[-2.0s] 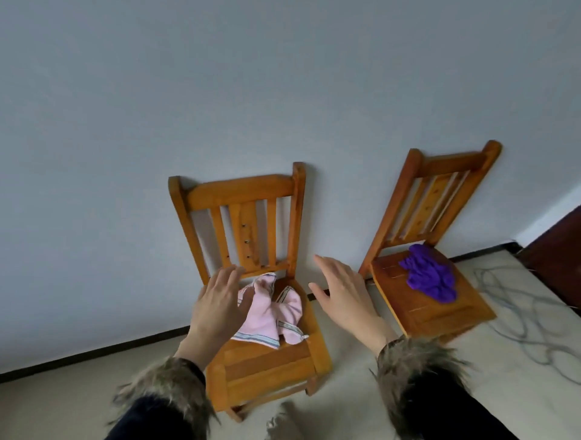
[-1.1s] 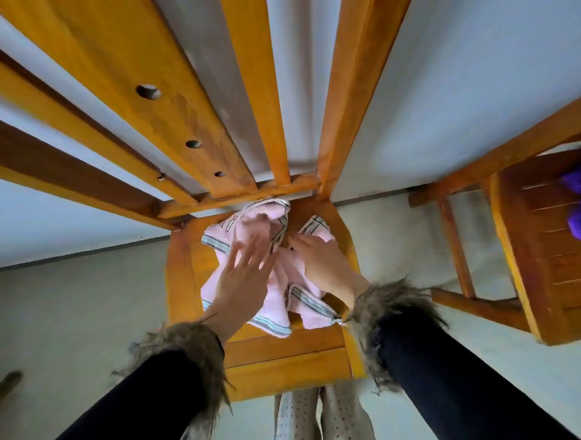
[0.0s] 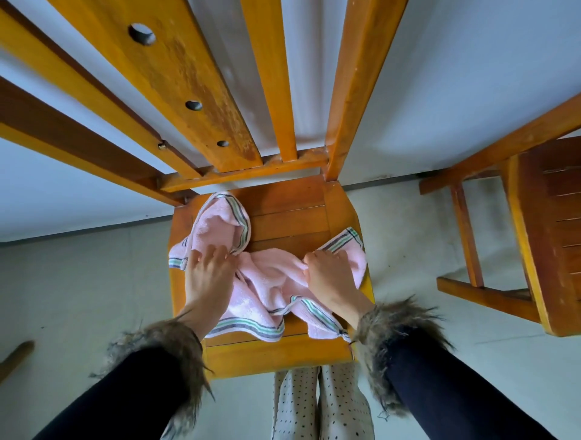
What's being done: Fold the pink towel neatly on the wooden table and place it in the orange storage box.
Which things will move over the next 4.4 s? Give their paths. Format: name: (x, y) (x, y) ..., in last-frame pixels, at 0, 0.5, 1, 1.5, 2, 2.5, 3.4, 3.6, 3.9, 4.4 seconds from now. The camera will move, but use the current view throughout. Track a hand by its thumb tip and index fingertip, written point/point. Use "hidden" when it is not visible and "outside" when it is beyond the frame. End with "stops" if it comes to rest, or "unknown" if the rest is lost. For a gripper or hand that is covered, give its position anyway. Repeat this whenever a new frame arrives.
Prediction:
pink towel with striped edges: (268, 283) (255, 299) hidden hidden hidden hidden outside outside outside outside
left hand: (215, 279)/(222, 275) (236, 257)/(236, 254) unknown
right hand: (310, 262)/(307, 260) (263, 287)/(275, 253) unknown

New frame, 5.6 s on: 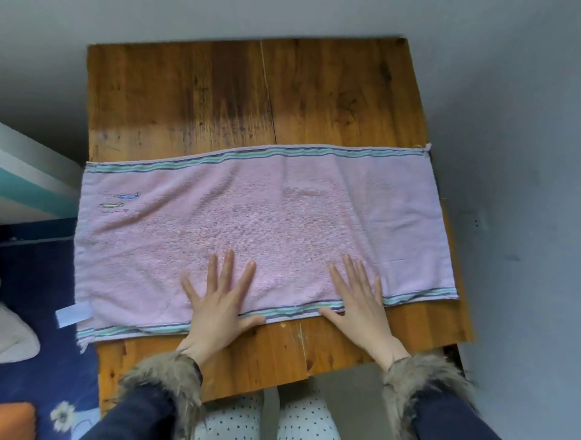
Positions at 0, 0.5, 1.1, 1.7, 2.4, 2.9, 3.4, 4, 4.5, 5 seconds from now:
pink towel with striped edges: (265, 236) (265, 236) (282, 239) (283, 241) (268, 236) (264, 235) (228, 245) (192, 258) stops
left hand: (266, 316)/(250, 265) (363, 301)/(359, 262) (374, 308)/(374, 263) (429, 294)/(418, 277) (356, 252)/(352, 255) (349, 254)/(346, 263) (236, 290)/(236, 294) (85, 346)/(89, 347) (97, 327)/(99, 328) (98, 327)/(96, 332)
right hand: (318, 306)/(332, 261) (420, 294)/(432, 269) (457, 283)/(458, 274) (435, 270)/(433, 273) (443, 158)/(441, 163) (418, 138)/(415, 152) (307, 127)/(314, 133) (68, 149)/(76, 138) (105, 158)/(113, 162) (89, 181)/(95, 188)

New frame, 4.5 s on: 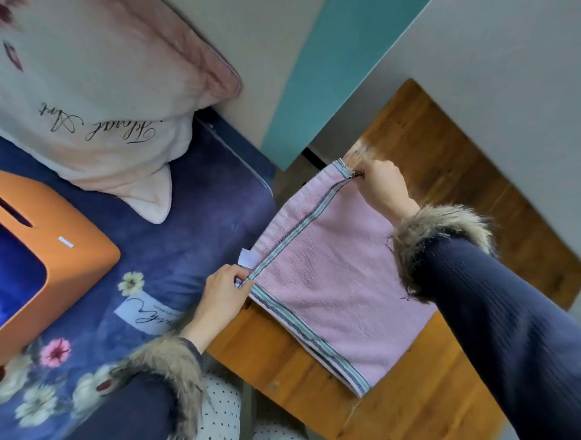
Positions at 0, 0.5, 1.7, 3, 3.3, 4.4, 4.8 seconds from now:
pink towel with striped edges: (338, 277) (338, 280) outside outside outside (466, 360) (442, 370)
left hand: (252, 276)/(253, 278) (250, 275)/(248, 279) (574, 256)/outside outside (576, 225)/outside (356, 324)/(366, 336) (372, 318)/(370, 320)
right hand: (366, 174)/(363, 178) (341, 178)/(339, 185) outside outside outside (507, 432)/(498, 432) (499, 422)/(489, 415)

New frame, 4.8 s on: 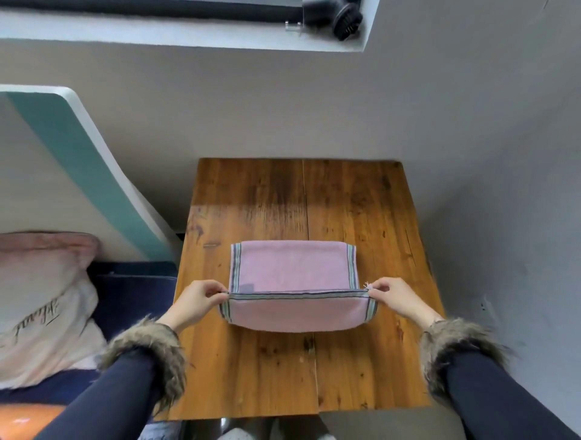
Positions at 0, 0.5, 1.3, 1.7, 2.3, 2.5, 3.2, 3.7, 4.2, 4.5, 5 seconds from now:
pink towel with striped edges: (296, 289) (294, 271) (293, 267) (293, 266) (294, 270) (294, 270) (297, 271) (295, 267) (329, 262) (329, 267) (333, 268)
left hand: (228, 294)/(229, 296) (234, 239)/(235, 240) (238, 231)/(240, 231) (239, 234)/(233, 226) (268, 263)/(263, 245) (264, 258)/(261, 242) (235, 271)/(231, 276) (243, 262)/(243, 261) (344, 259)/(342, 254) (356, 264)/(352, 258) (330, 270)/(329, 255)
right hand: (367, 289)/(366, 291) (354, 234)/(353, 238) (354, 236)/(351, 238) (343, 235)/(347, 229) (332, 258)/(339, 242) (328, 257)/(337, 240) (282, 275)/(289, 257) (284, 274)/(288, 255) (366, 284)/(358, 278) (364, 287)/(355, 284) (355, 253)/(352, 261)

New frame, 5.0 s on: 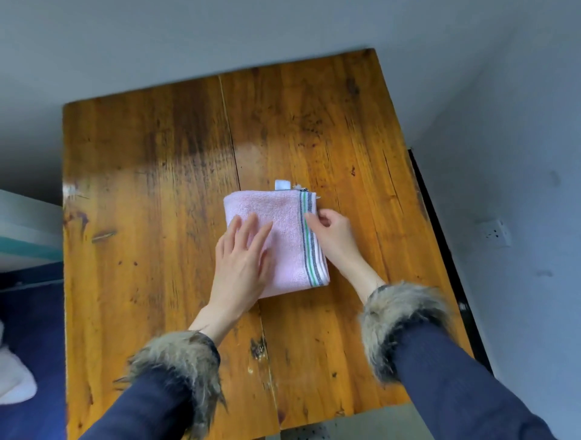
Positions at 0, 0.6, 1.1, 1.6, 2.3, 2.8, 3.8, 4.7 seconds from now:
pink towel with striped edges: (275, 241) (272, 241) (271, 241) (271, 241) (273, 240) (265, 260) outside outside
left hand: (268, 248)/(267, 223) (282, 263)/(268, 227) (266, 229)/(267, 201) (257, 233)/(252, 205) (245, 247)/(231, 215) (235, 275)/(224, 250) outside outside
right hand: (305, 213)/(305, 223) (311, 262)/(317, 243) (287, 226)/(289, 200) (303, 225)/(305, 198) (301, 225)/(301, 225) (290, 233)/(281, 231) outside outside

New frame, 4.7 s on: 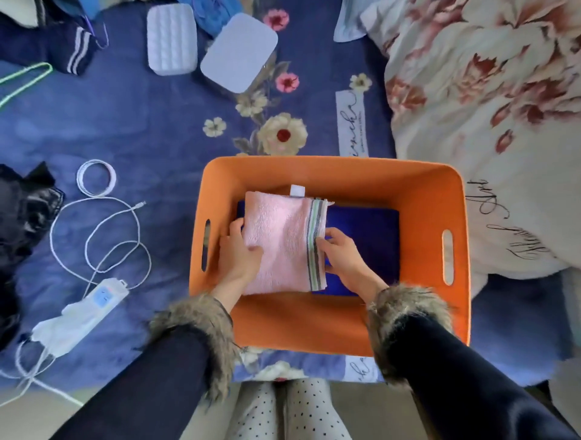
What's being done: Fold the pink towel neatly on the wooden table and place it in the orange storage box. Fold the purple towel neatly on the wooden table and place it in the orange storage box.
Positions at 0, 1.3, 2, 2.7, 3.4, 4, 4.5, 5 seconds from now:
pink towel with striped edges: (283, 243) (270, 237) (270, 237) hidden hidden hidden hidden hidden
left hand: (255, 246)/(242, 218) (270, 277)/(278, 207) (425, 295)/(418, 220) unknown
right hand: (318, 238)/(312, 238) (293, 260)/(290, 210) (566, 321)/outside unknown

